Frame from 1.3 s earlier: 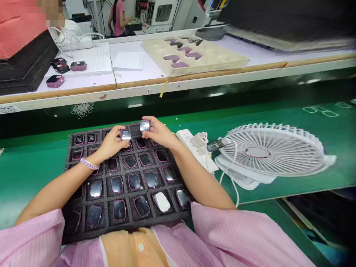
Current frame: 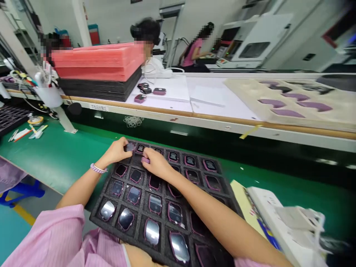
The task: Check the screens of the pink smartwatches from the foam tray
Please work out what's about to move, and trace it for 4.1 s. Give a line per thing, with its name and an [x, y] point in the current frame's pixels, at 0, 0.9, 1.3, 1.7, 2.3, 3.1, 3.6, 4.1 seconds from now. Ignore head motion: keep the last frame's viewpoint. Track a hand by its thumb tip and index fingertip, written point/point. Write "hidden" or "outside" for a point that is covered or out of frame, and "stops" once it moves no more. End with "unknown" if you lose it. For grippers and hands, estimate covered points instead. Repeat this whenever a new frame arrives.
pink smartwatch: [130, 148] [166, 154] [164, 153] [165, 153] [165, 152] [164, 152] [165, 155] [165, 155]
pink smartwatch: [145, 159] [180, 157] [180, 158] [179, 159] [181, 159] [182, 159] [179, 163] [180, 163]
left hand: [130, 153]/[129, 147] [169, 159]/[170, 148] [168, 158]/[169, 146] [168, 158]/[170, 148] [168, 158]/[169, 147] [168, 157]/[169, 147] [172, 163]/[171, 149] [175, 163]/[171, 148]
right hand: [144, 160]/[145, 160] [182, 160]/[175, 148] [185, 161]/[174, 149] [185, 163]/[174, 150] [187, 164]/[176, 150] [187, 164]/[177, 150] [179, 165]/[175, 154] [180, 167]/[177, 155]

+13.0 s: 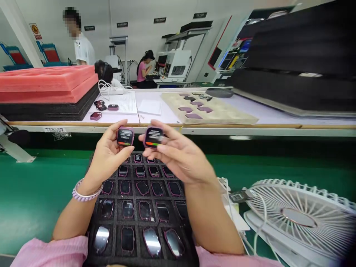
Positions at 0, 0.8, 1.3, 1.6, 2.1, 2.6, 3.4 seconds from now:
pink smartwatch: [125, 137] [135, 139] [133, 138] [132, 139] [129, 134] [132, 105] [131, 97]
pink smartwatch: [154, 137] [150, 139] [148, 139] [148, 139] [147, 135] [149, 105] [153, 97]
left hand: [137, 145]/[127, 119] [136, 140]/[134, 125] [133, 141]/[133, 125] [133, 141]/[133, 126] [128, 136]/[128, 122] [133, 115]/[132, 91] [143, 106]/[132, 81]
right hand: [157, 148]/[151, 123] [143, 140]/[144, 130] [142, 145]/[144, 131] [142, 145]/[143, 131] [144, 141]/[145, 126] [157, 92]/[148, 93] [150, 106]/[150, 82]

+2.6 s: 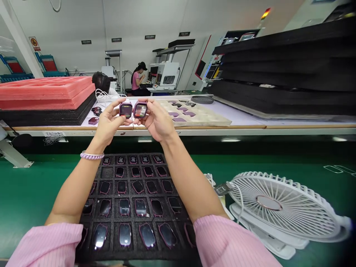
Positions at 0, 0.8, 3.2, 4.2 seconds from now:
pink smartwatch: [126, 111] [125, 104] hidden [128, 137]
pink smartwatch: [140, 111] [142, 104] [151, 126] [139, 134]
left hand: [127, 119]/[126, 99] [134, 111]/[125, 91] unknown
right hand: [145, 100]/[139, 101] [140, 111]/[140, 92] [165, 123]/[156, 120] [136, 135]/[137, 127]

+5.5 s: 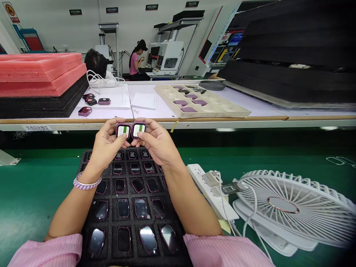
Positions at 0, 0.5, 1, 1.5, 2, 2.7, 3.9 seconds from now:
right hand: [134, 133]/[136, 121] [134, 134]/[136, 120] [135, 131]/[135, 122] [140, 124]/[136, 122] [135, 135]/[137, 118] [138, 132]/[136, 116] [137, 132]/[138, 120]

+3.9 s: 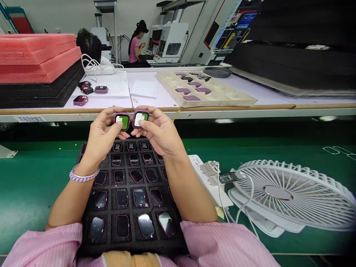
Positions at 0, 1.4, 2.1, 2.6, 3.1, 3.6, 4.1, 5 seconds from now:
pink smartwatch: [122, 122] [125, 119] [125, 127] [123, 123] [109, 125] [87, 163] stops
pink smartwatch: [141, 119] [145, 119] [145, 122] [143, 121] [127, 126] [103, 159] hidden hidden
pink smartwatch: [116, 159] [116, 159] [116, 159] [116, 159] [116, 159] hidden hidden [117, 152]
left hand: [126, 122]/[122, 110] [125, 130]/[126, 105] [129, 117]/[124, 117] [120, 118]/[122, 112] [115, 134]/[111, 117] [88, 168]/[89, 156] [117, 161]/[114, 161] [121, 156]/[121, 150]
right hand: [135, 121]/[137, 109] [134, 124]/[140, 110] [141, 112]/[141, 114] [146, 106]/[139, 113] [130, 122]/[124, 118] [100, 166]/[98, 156] [129, 157]/[136, 156] [129, 162]/[126, 149]

